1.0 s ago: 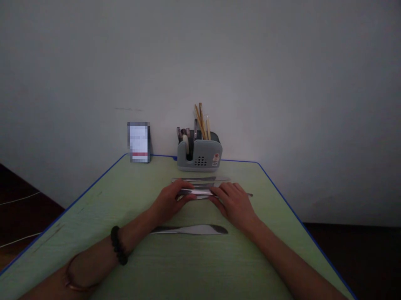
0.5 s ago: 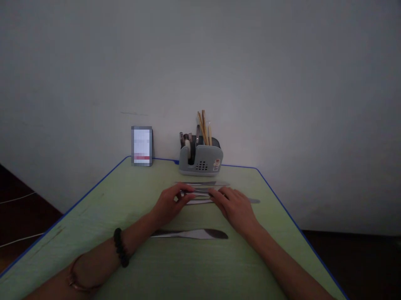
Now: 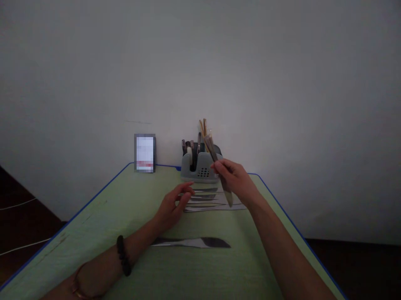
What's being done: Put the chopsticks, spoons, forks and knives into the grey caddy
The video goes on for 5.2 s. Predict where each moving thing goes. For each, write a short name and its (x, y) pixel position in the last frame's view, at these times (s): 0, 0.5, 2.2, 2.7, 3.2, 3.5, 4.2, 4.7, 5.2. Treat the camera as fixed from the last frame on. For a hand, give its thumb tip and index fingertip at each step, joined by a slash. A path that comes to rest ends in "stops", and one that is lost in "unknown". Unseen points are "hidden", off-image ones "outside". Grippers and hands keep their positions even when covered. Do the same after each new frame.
steel table knife: (220, 170) (208, 173) (194, 151) (195, 147) (195, 143) stops
steel table knife: (206, 189) (206, 189) (206, 189) (206, 189) (206, 189) (206, 189) (206, 189) (203, 195) (203, 198)
left hand: (189, 193)/(193, 183) (183, 189)/(198, 198) (189, 200)/(192, 194) (188, 201)/(191, 195) (188, 201)/(192, 195) (189, 201)/(192, 196) (183, 194)/(187, 188) (184, 195)/(185, 196) (187, 197)/(185, 199)
right hand: (214, 163)/(210, 170) (213, 162)/(214, 164) (190, 141)/(191, 139) unknown

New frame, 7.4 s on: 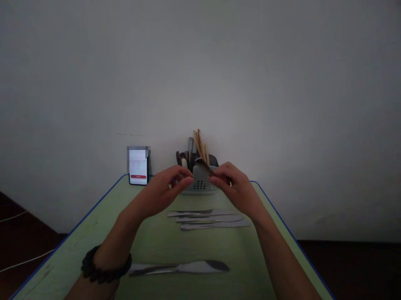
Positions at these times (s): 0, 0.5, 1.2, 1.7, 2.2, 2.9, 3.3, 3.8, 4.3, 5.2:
steel table knife: (213, 172) (218, 175) (208, 158) (196, 137) (180, 154) (177, 157) stops
left hand: (192, 179)/(191, 180) (195, 189)/(191, 198) (183, 179)/(181, 188) (176, 175)/(174, 165) (178, 179)/(178, 170) (178, 180)/(178, 170) (177, 181)/(178, 170) (181, 202)/(180, 194) (184, 221)/(186, 212) (181, 213)/(182, 213)
right hand: (210, 178)/(210, 179) (227, 163)/(223, 167) (222, 142)/(221, 147) (199, 115)/(203, 121) (173, 141)/(176, 145) (177, 150)/(178, 145) (178, 149)/(178, 147) (204, 212)/(201, 206) (216, 219)/(209, 208) (211, 218)/(209, 214)

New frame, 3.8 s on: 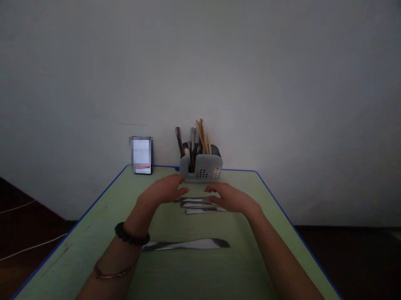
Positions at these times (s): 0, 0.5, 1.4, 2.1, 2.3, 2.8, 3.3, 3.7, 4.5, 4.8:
steel table knife: (200, 199) (202, 198) (205, 199) (209, 188) (210, 186) (213, 180) (221, 176) (249, 172) (223, 169) (222, 171)
left hand: (187, 188)/(185, 181) (189, 206)/(191, 198) (187, 198)/(187, 199) (196, 180)/(195, 183) (198, 180)/(196, 182) (206, 179)/(196, 187) (204, 175)/(193, 188) (206, 186)/(202, 188) (193, 177)/(190, 185) (197, 180)/(191, 186)
right hand: (209, 197)/(205, 192) (219, 204)/(212, 195) (214, 204)/(212, 199) (212, 192)/(214, 197) (212, 191)/(213, 194) (217, 184)/(218, 188) (219, 181)/(225, 185) (257, 150)/(256, 175) (238, 158)/(238, 162) (237, 165)/(235, 164)

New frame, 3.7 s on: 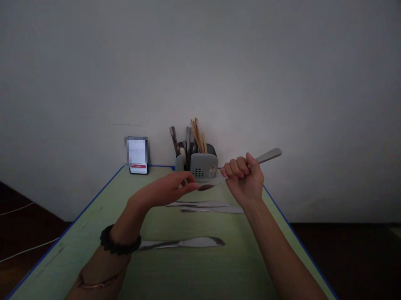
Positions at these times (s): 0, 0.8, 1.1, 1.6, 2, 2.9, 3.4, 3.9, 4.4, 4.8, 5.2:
steel table knife: (240, 171) (216, 168) (214, 170) (213, 171) (205, 138) (188, 143) (189, 141) (186, 140) (185, 140) hidden hidden
left hand: (198, 185)/(195, 187) (186, 177)/(183, 184) (189, 179)/(184, 185) (189, 182)/(192, 184) (183, 161)/(185, 158) (182, 168)/(183, 154) (182, 170)/(184, 154) (182, 170)/(184, 154) (182, 171)/(183, 154) (183, 173)/(184, 155) (171, 207)/(176, 199)
right hand: (247, 149)/(247, 173) (230, 156)/(230, 161) (228, 164)/(226, 163) (218, 164)/(218, 166) (223, 121)/(224, 126) (188, 138)/(186, 132) (192, 136)/(189, 139) (181, 138)/(184, 141) (184, 138)/(186, 141) (205, 170)/(201, 168) (203, 212)/(198, 200)

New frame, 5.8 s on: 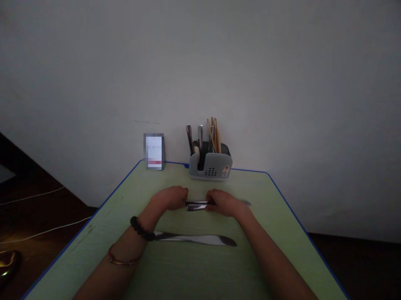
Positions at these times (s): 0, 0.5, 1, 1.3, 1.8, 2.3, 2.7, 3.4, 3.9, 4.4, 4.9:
steel table knife: (204, 203) (210, 188) (209, 198) (210, 191) (215, 183) (215, 182) (215, 180) (222, 167) (223, 167) (231, 130) (202, 143)
left hand: (182, 202)/(184, 201) (192, 182)/(195, 186) (192, 197)/(190, 196) (200, 187)/(192, 195) (195, 177)/(197, 177) (197, 176)/(195, 180) (196, 176)/(192, 182) (201, 183)/(199, 192) (198, 181)/(196, 192) (187, 181)/(185, 189) (186, 188)/(185, 191)
right hand: (208, 209)/(208, 203) (214, 193)/(217, 194) (213, 202)/(217, 205) (210, 195)/(216, 200) (215, 188)/(214, 191) (217, 183)/(217, 191) (216, 183)/(217, 189) (228, 161)/(226, 162) (233, 157)/(227, 162) (239, 117)/(237, 123) (198, 131)/(201, 136)

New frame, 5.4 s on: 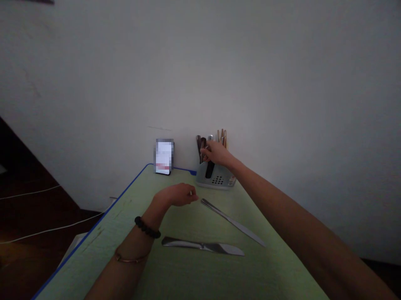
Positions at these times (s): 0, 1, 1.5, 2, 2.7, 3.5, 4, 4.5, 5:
steel table knife: (203, 155) (201, 155) (202, 153) (202, 153) (202, 153) (203, 151) (209, 148) (203, 152) (202, 152)
steel table knife: (232, 221) (232, 221) (232, 221) (232, 221) (223, 214) (234, 217) stops
left hand: (197, 198)/(195, 199) (197, 199)/(195, 200) (198, 201)/(196, 202) (201, 207)/(204, 196) (202, 207)/(203, 205) (210, 150)/(204, 146) (215, 145)/(212, 143) (210, 156)/(206, 148) (211, 155)/(208, 150)
right hand: (200, 150)/(201, 151) (202, 155)/(200, 155) (214, 159)/(208, 156) (224, 194)/(220, 194) (220, 215)/(218, 212) (235, 179)/(237, 165) (234, 181)/(237, 165) stops

